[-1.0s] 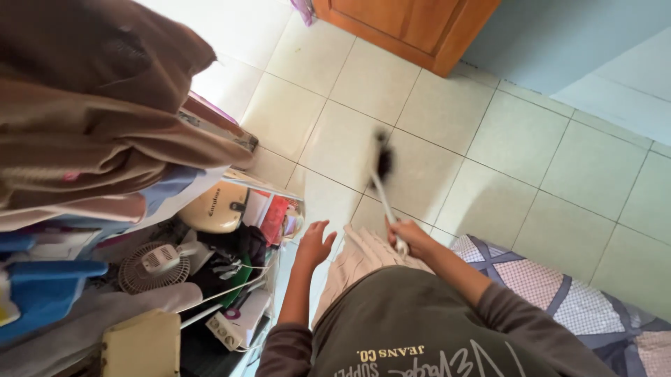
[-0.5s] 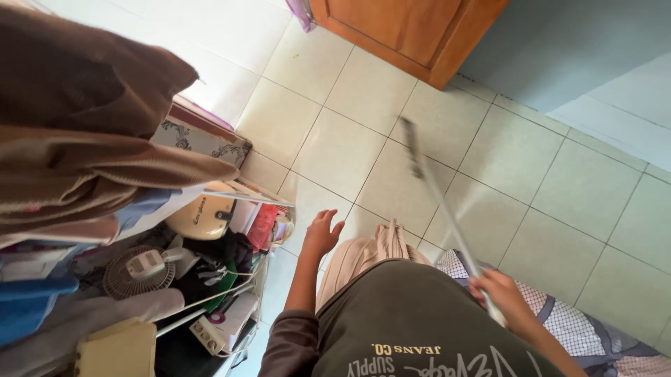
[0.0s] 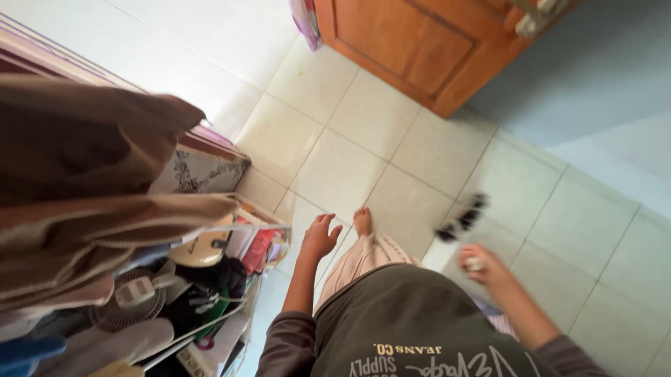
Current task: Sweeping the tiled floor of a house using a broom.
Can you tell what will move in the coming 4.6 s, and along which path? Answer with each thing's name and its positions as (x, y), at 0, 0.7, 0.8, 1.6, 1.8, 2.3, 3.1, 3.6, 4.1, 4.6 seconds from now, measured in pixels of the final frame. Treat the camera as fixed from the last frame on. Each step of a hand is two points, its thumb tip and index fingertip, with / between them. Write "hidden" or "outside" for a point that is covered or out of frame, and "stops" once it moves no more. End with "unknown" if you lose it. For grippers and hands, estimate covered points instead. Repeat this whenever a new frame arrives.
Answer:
long-handled broom with black bristles: (467, 237) (426, 138) (449, 144) (334, 31) (350, 24) (381, 57) (363, 97) (351, 169) (318, 120) (308, 123)
left hand: (340, 225)/(333, 213) (320, 154)/(310, 145) (320, 148)/(310, 141) (319, 145)/(306, 146) (325, 145)/(313, 147) (323, 128)/(310, 130) (328, 170)/(316, 176) (345, 205)/(333, 212) (339, 197)/(328, 204) (337, 194)/(326, 199)
right hand: (465, 245)/(471, 250) (458, 175)/(463, 182) (474, 175)/(479, 181) (358, 45)/(359, 44) (396, 29)/(393, 34) (398, 40)/(401, 46) (413, 61)/(420, 59) (370, 135)/(374, 132) (368, 102)/(366, 109) (346, 113)/(351, 111)

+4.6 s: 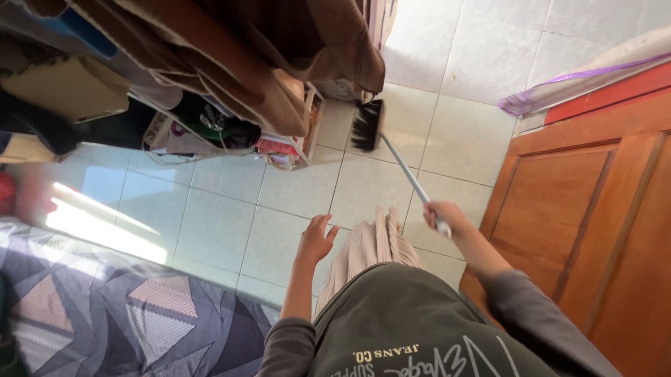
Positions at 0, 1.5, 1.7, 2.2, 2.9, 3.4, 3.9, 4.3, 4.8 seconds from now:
long-handled broom with black bristles: (404, 169) (457, 214) (466, 226) (470, 139) (486, 113) (537, 59) (564, 48) outside (520, 59)
left hand: (336, 226)/(329, 213) (362, 207)/(355, 196) (373, 198)/(366, 186) (397, 172)/(392, 160) (419, 99)/(414, 90) (417, 89)/(411, 81) (429, 66)/(419, 57) (448, 47)/(434, 40) (441, 79)/(424, 79)
right hand: (424, 205)/(428, 210) (503, 266)/(500, 261) (515, 264)/(512, 259) (488, 205)/(494, 193) (477, 143)/(476, 145) (541, 121)/(537, 123) (553, 69)/(556, 72) (544, 11)/(550, 16) (594, 52)/(595, 59)

